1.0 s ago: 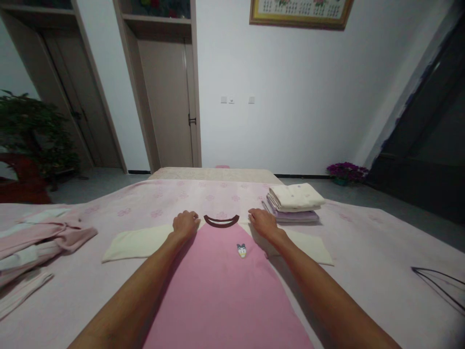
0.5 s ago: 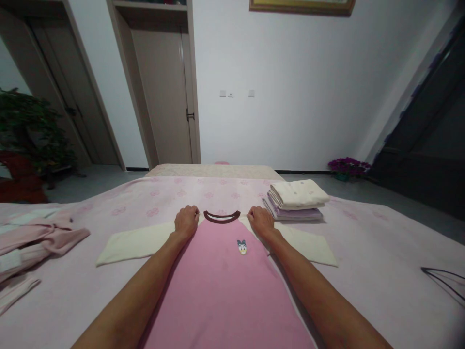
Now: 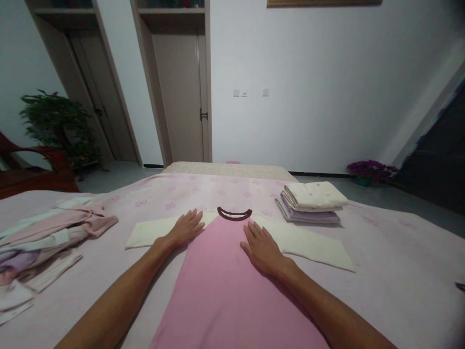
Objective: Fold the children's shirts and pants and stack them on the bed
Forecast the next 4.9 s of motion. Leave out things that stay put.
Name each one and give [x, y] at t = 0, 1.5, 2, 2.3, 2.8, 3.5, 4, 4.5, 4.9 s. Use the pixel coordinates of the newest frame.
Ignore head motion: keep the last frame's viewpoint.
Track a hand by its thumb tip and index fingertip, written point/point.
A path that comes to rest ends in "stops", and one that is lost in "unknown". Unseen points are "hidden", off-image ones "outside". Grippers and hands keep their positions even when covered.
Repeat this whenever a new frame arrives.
pink children's shirt with cream sleeves: [231, 269] [232, 273] [233, 276] [233, 276] [233, 277] [232, 280] [230, 274] stops
left hand: [201, 227]/[202, 216] outside outside outside outside [287, 279]/[274, 253] [295, 285]/[276, 251] [294, 286]/[284, 254] [296, 290]/[284, 256]
right hand: [243, 242]/[245, 226] [275, 325]/[261, 293] outside outside outside [307, 296]/[301, 301] [331, 236]/[333, 237] [333, 231]/[332, 225] [333, 233]/[329, 226]

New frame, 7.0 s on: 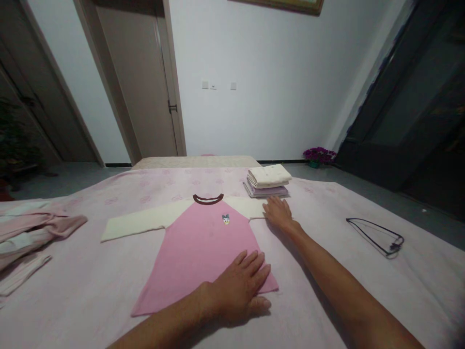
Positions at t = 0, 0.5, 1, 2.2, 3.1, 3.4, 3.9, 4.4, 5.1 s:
left hand: [270, 303]/[272, 266] [196, 283]/[207, 254] [174, 330]/[193, 312] [149, 217]/[152, 213] [203, 200]/[195, 193] [203, 201]/[195, 193] [202, 201]/[194, 194] [202, 201]/[193, 194] [146, 218]/[142, 208]
right hand: [265, 207]/[267, 200] [219, 259]/[214, 237] [204, 290]/[192, 262] [183, 326]/[164, 293] [185, 298]/[176, 295] [208, 227]/[203, 217] [225, 202]/[229, 195] [257, 208]/[260, 200] [265, 207]/[270, 199]

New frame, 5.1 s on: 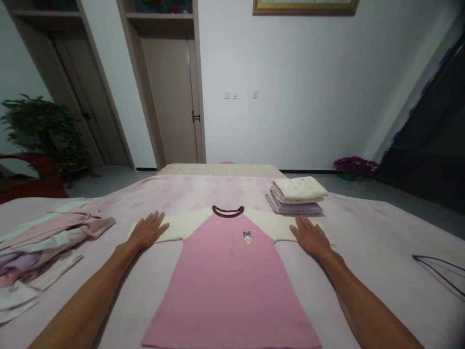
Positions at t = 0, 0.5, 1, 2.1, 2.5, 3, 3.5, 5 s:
left hand: [165, 226]/[163, 215] [143, 226]/[135, 221] unknown
right hand: [293, 227]/[298, 218] [299, 226]/[308, 220] [282, 221]/[289, 213] [245, 248]/[253, 233] [243, 252]/[247, 235] [256, 244]/[266, 231] [246, 259]/[242, 246] [198, 234]/[199, 235]

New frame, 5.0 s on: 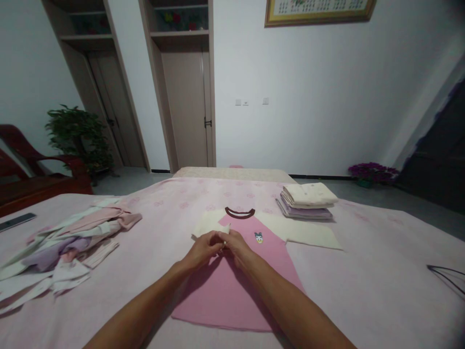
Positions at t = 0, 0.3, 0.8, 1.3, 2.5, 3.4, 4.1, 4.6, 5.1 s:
pink children's shirt with cream sleeves: [240, 260] [240, 260] [241, 263] [251, 262] [251, 256] stops
left hand: [223, 241]/[223, 239] [192, 265]/[186, 270] [194, 282]/[191, 285] [231, 293]/[237, 294] [222, 219]/[225, 210] [222, 217]/[222, 213] [242, 239]/[239, 226] [237, 249]/[233, 234] [238, 259]/[239, 241]
right hand: [216, 231]/[216, 232] [221, 233]/[220, 227] [231, 221]/[230, 215] [254, 206]/[252, 203] [226, 274]/[229, 274] [227, 273]/[226, 275] [228, 309]/[230, 310] [245, 268]/[236, 262] [245, 260]/[241, 242]

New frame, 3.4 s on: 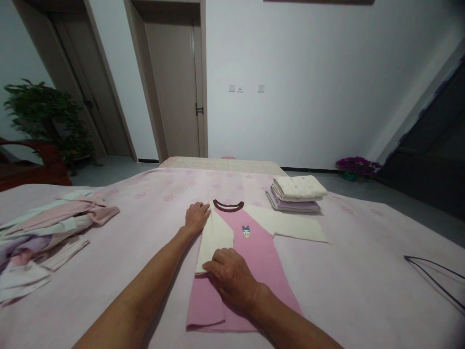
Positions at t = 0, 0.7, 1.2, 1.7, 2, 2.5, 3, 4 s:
left hand: [209, 210]/[210, 206] [229, 233]/[226, 219] [222, 244]/[220, 228] [223, 254]/[225, 236] [210, 225]/[212, 216] [215, 213]/[210, 204] [235, 264]/[235, 242] [246, 226]/[245, 223]
right hand: [209, 271]/[208, 274] [207, 311]/[210, 312] [228, 266]/[219, 260] [230, 256]/[226, 237] [232, 256]/[228, 239] [232, 256]/[227, 241] [304, 221]/[306, 213] [275, 239]/[274, 237]

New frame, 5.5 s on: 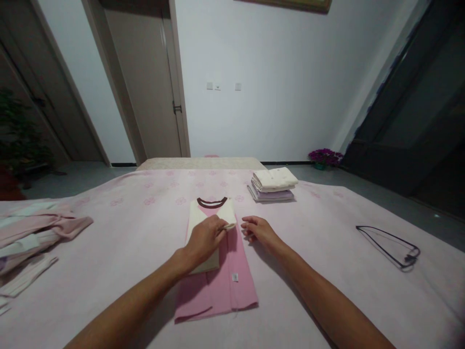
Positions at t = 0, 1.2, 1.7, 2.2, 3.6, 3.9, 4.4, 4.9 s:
left hand: [223, 229]/[226, 233] [234, 302]/[237, 300] [231, 306]/[229, 308] [207, 233]/[207, 228] [213, 233]/[213, 220] [214, 239]/[213, 223] [209, 244]/[210, 230] [226, 243]/[221, 225]
right hand: [243, 225]/[242, 221] [236, 231]/[228, 227] [235, 239]/[228, 239] [250, 253]/[241, 248] [241, 261]/[233, 259] [239, 260]/[233, 258] [242, 262]/[233, 264] [239, 261]/[238, 268]

